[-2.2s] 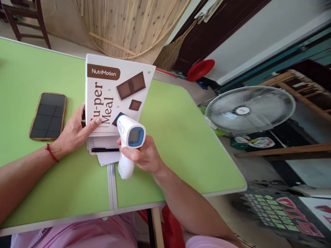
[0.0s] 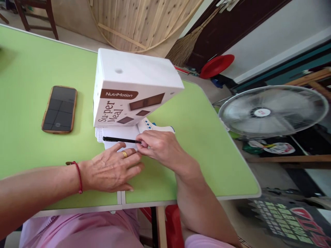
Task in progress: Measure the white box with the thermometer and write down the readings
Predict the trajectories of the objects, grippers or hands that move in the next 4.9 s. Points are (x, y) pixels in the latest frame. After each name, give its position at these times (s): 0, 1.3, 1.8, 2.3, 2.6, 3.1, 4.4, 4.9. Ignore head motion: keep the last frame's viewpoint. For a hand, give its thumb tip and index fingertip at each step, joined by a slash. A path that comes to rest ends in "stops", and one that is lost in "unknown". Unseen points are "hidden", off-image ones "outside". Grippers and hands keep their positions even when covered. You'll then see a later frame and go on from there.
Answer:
black pen: (123, 140) (137, 130) (132, 131) (130, 132) (130, 132) (132, 131) stops
left hand: (132, 187)/(137, 166) (131, 183)/(131, 150) stops
right hand: (139, 141)/(139, 147) (116, 128)/(118, 129) (114, 129)/(116, 134) (113, 128)/(115, 133) (112, 129)/(115, 134) (114, 128)/(116, 133) (115, 128)/(117, 133) (117, 128)/(118, 132)

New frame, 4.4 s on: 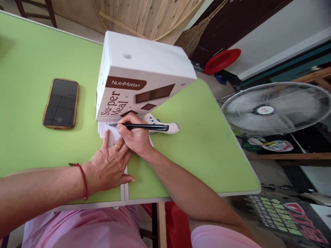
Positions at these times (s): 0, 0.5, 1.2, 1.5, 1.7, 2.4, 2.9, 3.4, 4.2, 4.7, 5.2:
white NutriMotion Super Meal box: (139, 76) (139, 76) (139, 76) (139, 76) (139, 76) (139, 76) (138, 79) (146, 86) (139, 80) (137, 84) (134, 85)
white and blue infrared thermometer: (159, 124) (159, 124) (159, 124) (159, 124) (159, 124) (159, 124) (159, 124) (156, 127) (143, 136) (140, 136) (142, 136)
black pen: (140, 126) (141, 126) (141, 126) (140, 126) (140, 126) (167, 131) (121, 149) (117, 148) stops
left hand: (135, 178)/(133, 148) (135, 178)/(133, 148) (135, 178)/(134, 148) (135, 178)/(133, 148) (134, 177)/(133, 147) (124, 133)/(120, 120) (122, 114)/(107, 86) (128, 117)/(110, 93) (122, 105)/(111, 99) (119, 107)/(112, 95) (115, 107)/(111, 95)
right hand: (119, 124)/(122, 128) (121, 124)/(123, 128) (121, 123)/(122, 127) (120, 123)/(122, 127) (120, 123)/(121, 127) (146, 129)/(138, 129) (131, 142)/(127, 144) (163, 133)/(156, 126) (132, 145)/(142, 145) stops

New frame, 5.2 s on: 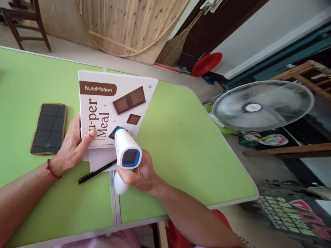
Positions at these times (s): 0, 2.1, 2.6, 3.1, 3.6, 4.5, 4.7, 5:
white NutriMotion Super Meal box: (114, 108) (117, 108) (117, 103) stops
white and blue infrared thermometer: (126, 157) (145, 139) stops
black pen: (99, 171) (99, 171) (103, 170) (177, 175) (118, 153) (113, 154) stops
left hand: (97, 130)/(95, 116) (107, 138)/(94, 113) (91, 134)/(84, 123) (116, 198)/(125, 160) (121, 213)/(127, 170) (120, 216)/(121, 173) (119, 216)/(122, 172) (120, 215)/(123, 172)
right hand: (118, 166)/(128, 166) (142, 154)/(138, 155) (123, 157)/(121, 160) (137, 149)/(138, 149) (101, 147)/(101, 147) (97, 147)/(97, 150) stops

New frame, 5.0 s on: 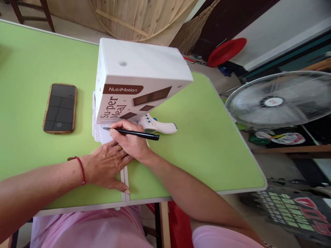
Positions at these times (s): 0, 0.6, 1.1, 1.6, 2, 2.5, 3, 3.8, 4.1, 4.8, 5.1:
white NutriMotion Super Meal box: (138, 80) (138, 80) (138, 80) (138, 80) (138, 80) (138, 80) (138, 80) (138, 80) (135, 83) (130, 89) (124, 90)
black pen: (132, 132) (132, 132) (133, 133) (135, 133) (137, 133) (134, 133) (142, 138) (134, 139) (119, 138) (117, 148) (117, 148)
left hand: (131, 194)/(133, 157) (129, 195)/(135, 155) (129, 194)/(134, 154) (131, 193)/(135, 155) (130, 194)/(135, 154) (128, 194)/(133, 154) (130, 192)/(134, 156) (131, 146)/(137, 138) unknown
right hand: (111, 129)/(110, 132) (111, 129)/(111, 132) (111, 129)/(112, 133) (113, 127)/(114, 132) (114, 128)/(115, 132) (112, 128)/(112, 132) (119, 129)/(117, 130) (132, 136)/(129, 140) (131, 137)/(130, 141) (159, 132)/(153, 128) (157, 127)/(156, 122)

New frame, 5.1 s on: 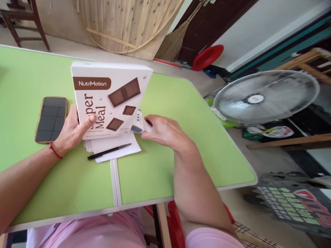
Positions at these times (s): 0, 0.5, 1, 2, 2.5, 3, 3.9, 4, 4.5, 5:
white NutriMotion Super Meal box: (109, 99) (109, 98) (108, 97) (105, 96) (105, 96) (109, 98) (120, 91) stops
white and blue infrared thermometer: (142, 124) (121, 141) (119, 144) (121, 142) (148, 124) (137, 130) (150, 132) stops
black pen: (109, 151) (109, 151) (109, 151) (109, 151) (109, 151) (109, 151) (109, 152) (117, 149) (145, 130) (122, 136)
right hand: (144, 131)/(143, 126) (109, 154)/(115, 150) (106, 154)/(112, 151) (110, 151)/(118, 151) (143, 140)/(147, 138) (146, 135)/(139, 128) (132, 147)/(130, 152) (136, 145)/(134, 150) (113, 142)/(114, 139) (100, 142)/(104, 143)

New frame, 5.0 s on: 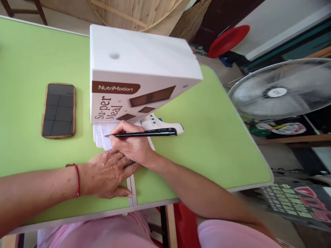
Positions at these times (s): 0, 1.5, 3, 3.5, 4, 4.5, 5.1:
black pen: (142, 134) (138, 134) (142, 134) (145, 134) (141, 134) (146, 135) (130, 134)
left hand: (133, 195)/(140, 163) (132, 194)/(137, 164) (133, 194)/(139, 163) (134, 194)/(140, 163) (133, 195)/(139, 163) (133, 194)/(140, 163) (134, 196)/(137, 181)
right hand: (111, 138)/(115, 139) (112, 137)/(115, 140) (115, 135)/(119, 138) (115, 135)/(119, 138) (113, 135)/(116, 138) (116, 133)/(119, 138) (141, 132)/(136, 136)

